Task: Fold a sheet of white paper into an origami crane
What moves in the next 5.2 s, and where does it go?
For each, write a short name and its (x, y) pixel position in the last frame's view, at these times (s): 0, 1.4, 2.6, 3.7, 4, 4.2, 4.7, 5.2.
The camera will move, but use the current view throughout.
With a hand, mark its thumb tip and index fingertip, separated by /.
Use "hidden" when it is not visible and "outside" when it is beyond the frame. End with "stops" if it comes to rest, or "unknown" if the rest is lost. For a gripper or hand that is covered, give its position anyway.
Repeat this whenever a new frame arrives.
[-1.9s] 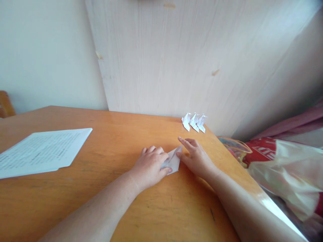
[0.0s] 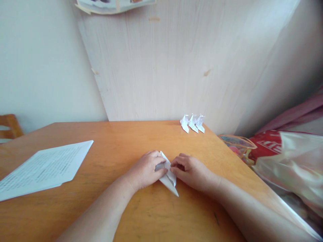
partly folded white origami paper: (168, 175) (167, 168) (174, 188) (181, 173) (182, 173) (180, 178) (172, 171) (169, 171)
left hand: (167, 170)/(167, 169) (161, 165)/(169, 166) (176, 174)/(177, 168) (175, 179)/(179, 184) (174, 178)/(178, 183) (176, 178)/(179, 182) (156, 153)/(157, 158) (150, 168)/(155, 167)
right hand: (174, 169)/(173, 172) (184, 163)/(184, 167) (176, 158)/(170, 154) (184, 153)/(183, 153) (184, 147)/(180, 144) (177, 155)/(175, 152) (176, 158)/(174, 155) (176, 157)/(174, 157)

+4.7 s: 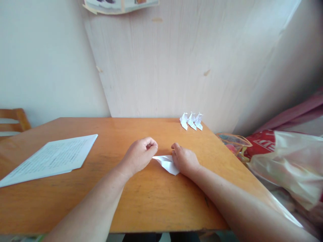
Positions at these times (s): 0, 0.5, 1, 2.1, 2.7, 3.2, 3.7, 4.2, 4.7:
left hand: (156, 146)/(156, 150) (150, 158)/(154, 157) (150, 159)/(156, 162) (148, 161)/(152, 164) (142, 161)/(145, 161) (156, 156)/(154, 155) (152, 161)/(152, 164) (151, 161)/(152, 164) (150, 161)/(150, 159)
right hand: (174, 152)/(173, 150) (174, 151)/(173, 151) (174, 152)/(172, 150) (173, 152)/(172, 153) (173, 153)/(172, 154) (173, 152)/(172, 153) (171, 152)/(172, 153) (168, 154)/(172, 154) (168, 155)/(172, 153)

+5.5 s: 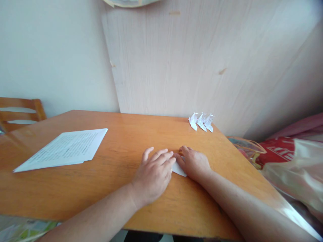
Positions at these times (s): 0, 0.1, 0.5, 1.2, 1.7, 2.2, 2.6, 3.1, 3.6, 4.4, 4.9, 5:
partly folded white origami paper: (178, 168) (180, 170) (179, 167) (179, 167) (179, 166) (180, 166) (180, 166) (176, 181) (172, 182) (173, 181) (174, 177) (174, 176)
left hand: (171, 169)/(176, 161) (177, 176)/(180, 162) (185, 192)/(177, 163) (184, 191)/(177, 163) (184, 192)/(178, 164) (184, 192)/(178, 164) (183, 189)/(178, 163) (174, 176)/(175, 163) (169, 178)/(177, 167) (183, 181)/(177, 168) (183, 184)/(174, 167) (183, 185)/(174, 167)
right hand: (178, 155)/(181, 154) (178, 155)/(181, 154) (181, 153)/(182, 154) (180, 153)/(182, 153) (182, 153)/(182, 152) (185, 151)/(181, 150) (184, 158)/(178, 159) (184, 170)/(183, 174) (181, 174)/(183, 176) (179, 154)/(179, 156) (173, 155)/(176, 158) (173, 154)/(176, 157)

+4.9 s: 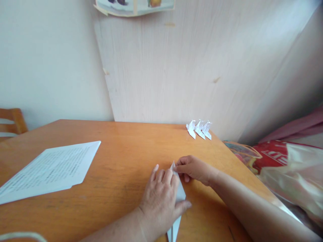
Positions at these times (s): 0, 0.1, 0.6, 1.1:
partly folded white origami paper: (178, 197) (178, 196) (169, 202) (170, 210)
left hand: (189, 205)/(177, 185) (188, 206)/(177, 184) (171, 164)/(171, 161) (168, 170)/(167, 169)
right hand: (175, 170)/(179, 173) (175, 169)/(179, 172) (173, 174)/(175, 176) (170, 180)/(172, 182)

